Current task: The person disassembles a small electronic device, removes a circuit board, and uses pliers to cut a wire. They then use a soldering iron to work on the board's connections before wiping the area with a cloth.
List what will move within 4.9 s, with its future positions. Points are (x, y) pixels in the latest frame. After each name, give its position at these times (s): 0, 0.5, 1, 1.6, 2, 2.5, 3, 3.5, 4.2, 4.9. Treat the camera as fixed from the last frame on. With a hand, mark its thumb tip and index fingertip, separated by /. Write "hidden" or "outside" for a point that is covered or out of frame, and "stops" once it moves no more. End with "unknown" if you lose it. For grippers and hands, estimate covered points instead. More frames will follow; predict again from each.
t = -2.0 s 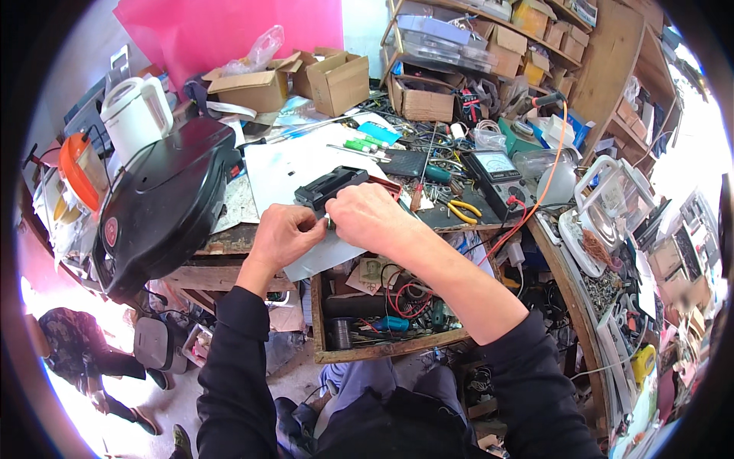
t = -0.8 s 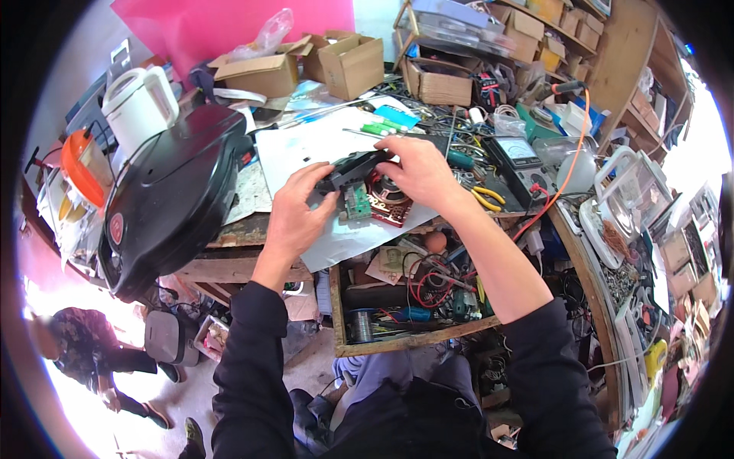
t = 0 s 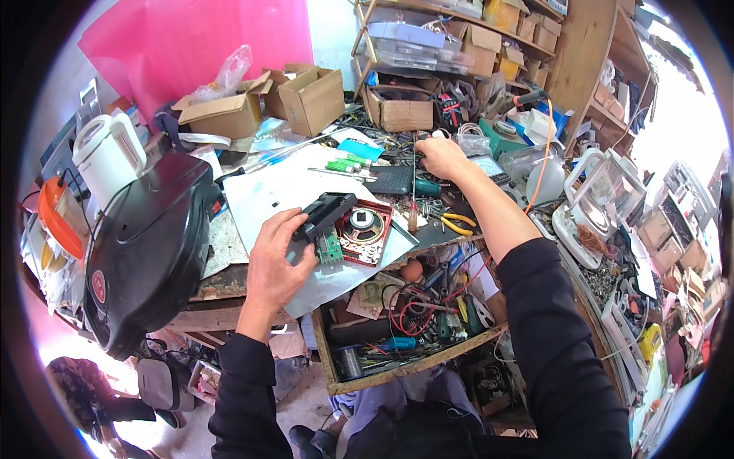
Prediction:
large dark metal scissors: (422, 149) (423, 130) (492, 115) (436, 274) (417, 251) (410, 253) (405, 257) stops
left hand: (308, 249)/(303, 217) (310, 251)/(305, 214) (317, 245)/(312, 211) (309, 254)/(294, 228) (342, 259)/(312, 240) (343, 257)/(316, 243) (339, 258)/(319, 241) stops
right hand: (427, 157)/(420, 153) (438, 132)/(432, 128) (502, 116)/(503, 118) (427, 289)/(438, 274) (424, 269)/(444, 251) (421, 268)/(436, 247) (417, 270)/(430, 250) (414, 268)/(425, 255) stops

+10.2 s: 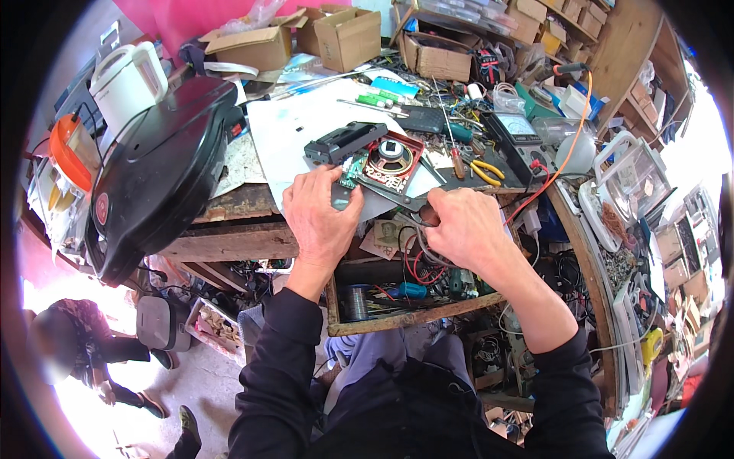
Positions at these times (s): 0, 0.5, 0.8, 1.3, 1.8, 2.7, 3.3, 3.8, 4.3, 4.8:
right hand: (435, 222)/(444, 213) (422, 234)/(439, 221) (418, 240)/(435, 224) (418, 239)/(433, 227) (417, 240)/(433, 228) (418, 239)/(433, 228) (422, 237)/(435, 225) (422, 238)/(433, 230) (416, 238)/(434, 228) (417, 237)/(439, 224)

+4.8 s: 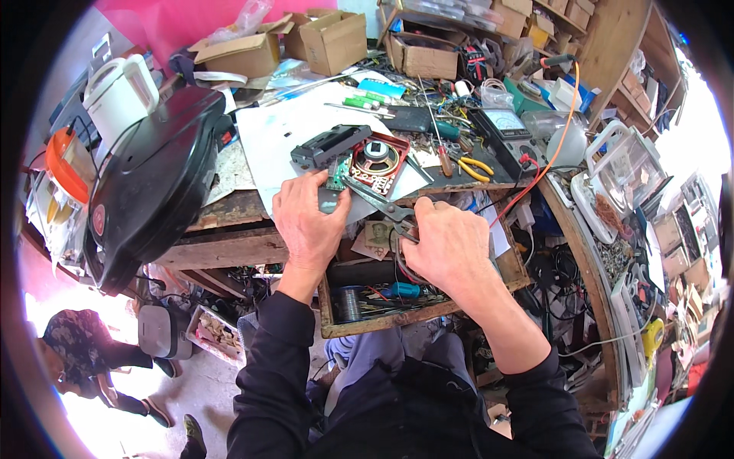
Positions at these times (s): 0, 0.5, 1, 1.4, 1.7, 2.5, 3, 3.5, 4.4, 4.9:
large dark metal scissors: (398, 213) (399, 209) (400, 205) (398, 205) (400, 203) (405, 202) (439, 204) (452, 199) (459, 110) (463, 115)
left hand: (342, 193)/(324, 175) (345, 195)/(323, 172) (319, 175)/(320, 160) (329, 166)/(338, 159) (332, 168)/(339, 163) (329, 150)/(329, 147) (267, 152)/(269, 152) (270, 143)/(269, 136) (282, 154)/(281, 142) (274, 150)/(273, 139)
right hand: (407, 237)/(429, 223) (409, 232)/(428, 219) (413, 228)/(429, 217) (413, 229)/(429, 215) (412, 230)/(431, 214) (415, 227)/(433, 214) (441, 224)/(460, 215) (455, 212)/(474, 209) (463, 109)/(464, 109) (454, 148)/(457, 147)

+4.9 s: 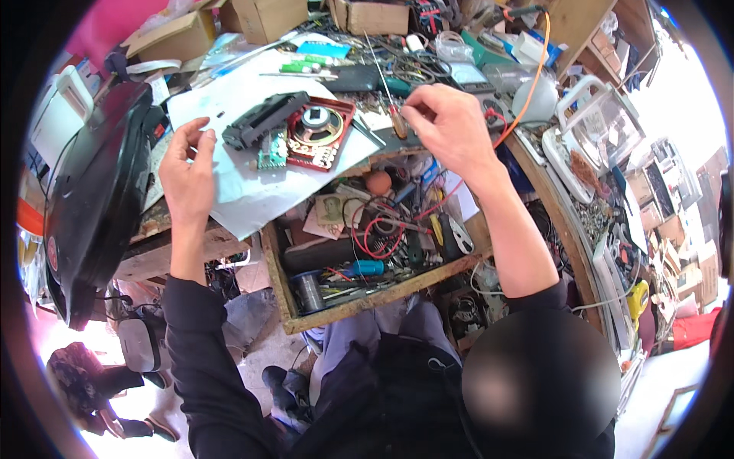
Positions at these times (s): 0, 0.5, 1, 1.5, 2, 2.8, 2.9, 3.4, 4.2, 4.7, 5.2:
flat grey metal hand tool: hidden hidden hidden hidden hidden hidden hidden hidden hidden (346, 220) (318, 119)
left hand: (209, 133)/(208, 121) (204, 133)/(203, 121) (199, 135)/(199, 123) (200, 138)/(202, 125) (210, 141)/(213, 133) (205, 132)/(207, 121) (204, 134)/(206, 123) (207, 138)/(210, 130) (217, 144)/(218, 137) stops
right hand: (409, 106)/(413, 105) (417, 234)/(411, 229) (416, 272)/(408, 272) (406, 281)/(399, 281) (380, 129)/(385, 126) (364, 291)/(360, 289) (360, 293)/(357, 289) (362, 293)/(364, 292) (354, 290)/(351, 285) (347, 244)/(334, 233) (306, 141)/(304, 131)

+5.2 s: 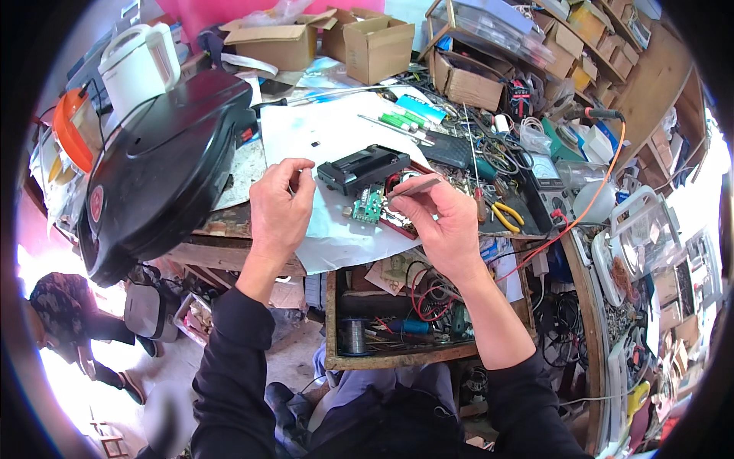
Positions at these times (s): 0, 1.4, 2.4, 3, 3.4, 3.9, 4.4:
flat grey metal hand tool: (414, 186) (380, 129) (345, 95) (471, 179) (468, 190) (467, 193) (467, 196)
dark pointed tweezers: (453, 209) (453, 209) (453, 209) (453, 209) (453, 209) (446, 198) (486, 178)
left hand: (308, 174)/(309, 167) (259, 158)/(254, 139) (281, 160)/(284, 150) (288, 164)/(291, 158) (291, 165)/(294, 159) stops
right hand: (398, 203)/(398, 193) (359, 150)/(366, 145) (333, 107)/(339, 108) (473, 193)/(482, 191) (462, 197)/(474, 190) (456, 217)/(458, 214) (494, 195)/(503, 197)

